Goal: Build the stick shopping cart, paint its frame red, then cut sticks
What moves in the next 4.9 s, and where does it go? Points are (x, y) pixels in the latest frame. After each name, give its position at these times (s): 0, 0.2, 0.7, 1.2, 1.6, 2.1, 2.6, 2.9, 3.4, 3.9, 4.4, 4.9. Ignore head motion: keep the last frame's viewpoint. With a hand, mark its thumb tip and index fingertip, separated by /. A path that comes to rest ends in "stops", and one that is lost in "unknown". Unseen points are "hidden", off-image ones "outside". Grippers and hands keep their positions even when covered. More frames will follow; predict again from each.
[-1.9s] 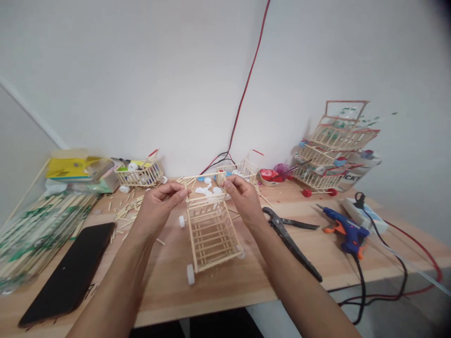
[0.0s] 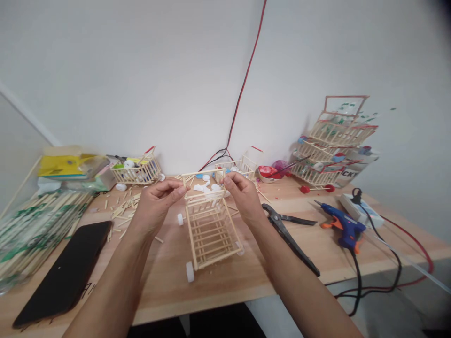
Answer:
right hand: (224, 178)/(222, 185) (224, 178)/(222, 185) (224, 178)/(223, 184) (225, 178)/(223, 184) (225, 178)/(222, 183) (225, 177)/(220, 182) (225, 178)/(221, 182) (225, 178)/(221, 184) (242, 168)/(231, 170) (236, 175)/(239, 169) (236, 170)/(236, 170) (238, 173)/(237, 172)

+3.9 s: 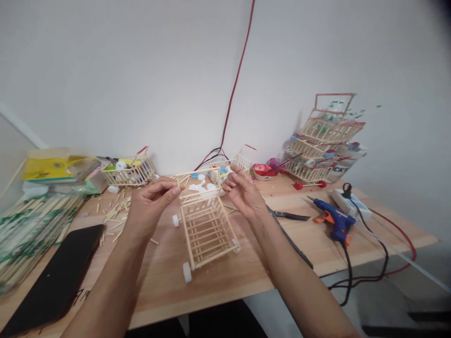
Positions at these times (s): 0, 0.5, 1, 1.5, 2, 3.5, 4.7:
right hand: (230, 173)/(233, 168) (230, 169)/(230, 169) (232, 172)/(232, 171) (225, 176)/(223, 175) (234, 168)/(225, 183) (219, 179)/(214, 181) (219, 179)/(212, 183)

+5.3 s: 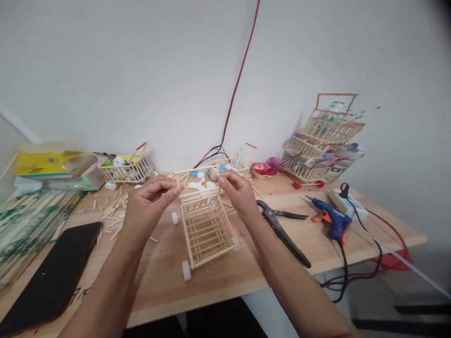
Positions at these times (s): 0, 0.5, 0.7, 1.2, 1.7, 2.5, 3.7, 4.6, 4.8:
stick shopping cart with white wheels: (205, 225) (206, 226) (206, 226) (206, 226) (206, 227) (204, 226) (194, 220) stops
left hand: (180, 188)/(178, 192) (180, 189)/(179, 193) (180, 188)/(179, 194) (180, 189)/(179, 195) (181, 188)/(178, 195) (175, 187)/(178, 194) (185, 198)/(177, 182) (166, 175)/(169, 174) (172, 173)/(173, 171)
right hand: (219, 177)/(215, 183) (219, 177)/(214, 183) (219, 177)/(214, 183) (226, 172)/(220, 174) (221, 175)/(221, 182) (219, 198)/(216, 199) (213, 197)/(216, 200) (226, 177)/(220, 178) (226, 175)/(219, 176)

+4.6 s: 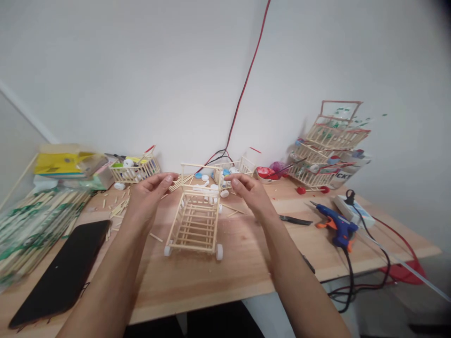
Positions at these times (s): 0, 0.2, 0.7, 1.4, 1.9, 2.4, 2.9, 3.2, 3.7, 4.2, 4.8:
left hand: (174, 177)/(177, 176) (180, 175)/(180, 173) (170, 172)/(179, 171) (177, 177)/(178, 171) (177, 179)/(184, 177) (180, 181)/(187, 177) stops
right hand: (232, 180)/(225, 181) (231, 178)/(225, 179) (234, 175)/(226, 176) (223, 173)/(219, 176) (224, 175)/(220, 179) (221, 177)/(218, 181) stops

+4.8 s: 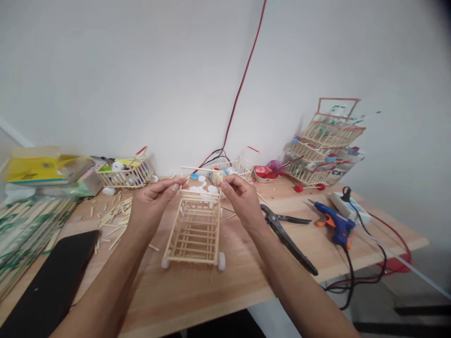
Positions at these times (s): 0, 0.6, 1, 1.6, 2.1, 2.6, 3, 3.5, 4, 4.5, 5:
left hand: (179, 185)/(182, 181) (181, 185)/(184, 181) (182, 185)/(184, 181) (181, 185)/(184, 181) (182, 185)/(185, 181) (182, 185)/(184, 181) (182, 184)/(184, 181) (182, 185)/(184, 182) (183, 185)/(185, 182) (185, 194)/(182, 181) (190, 200)/(197, 200)

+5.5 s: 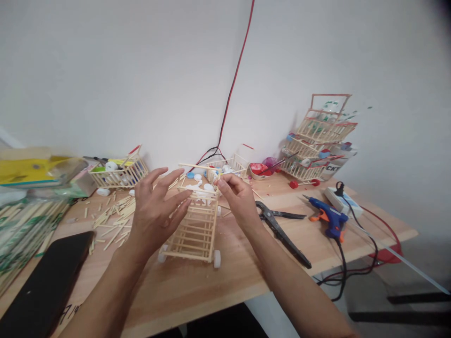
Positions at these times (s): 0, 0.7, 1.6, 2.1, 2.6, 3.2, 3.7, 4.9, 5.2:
left hand: (186, 201)/(192, 197) (186, 197)/(186, 202) (199, 213)/(201, 216) (188, 208)/(192, 212) (125, 171)/(131, 171) (168, 194)/(155, 210) unknown
right hand: (218, 181)/(215, 186) (218, 180)/(215, 186) (218, 181)/(215, 186) (219, 181)/(215, 185) (219, 181)/(215, 185) (219, 181)/(216, 186) (219, 182)/(216, 187) (226, 177)/(217, 181) (229, 175)/(221, 178)

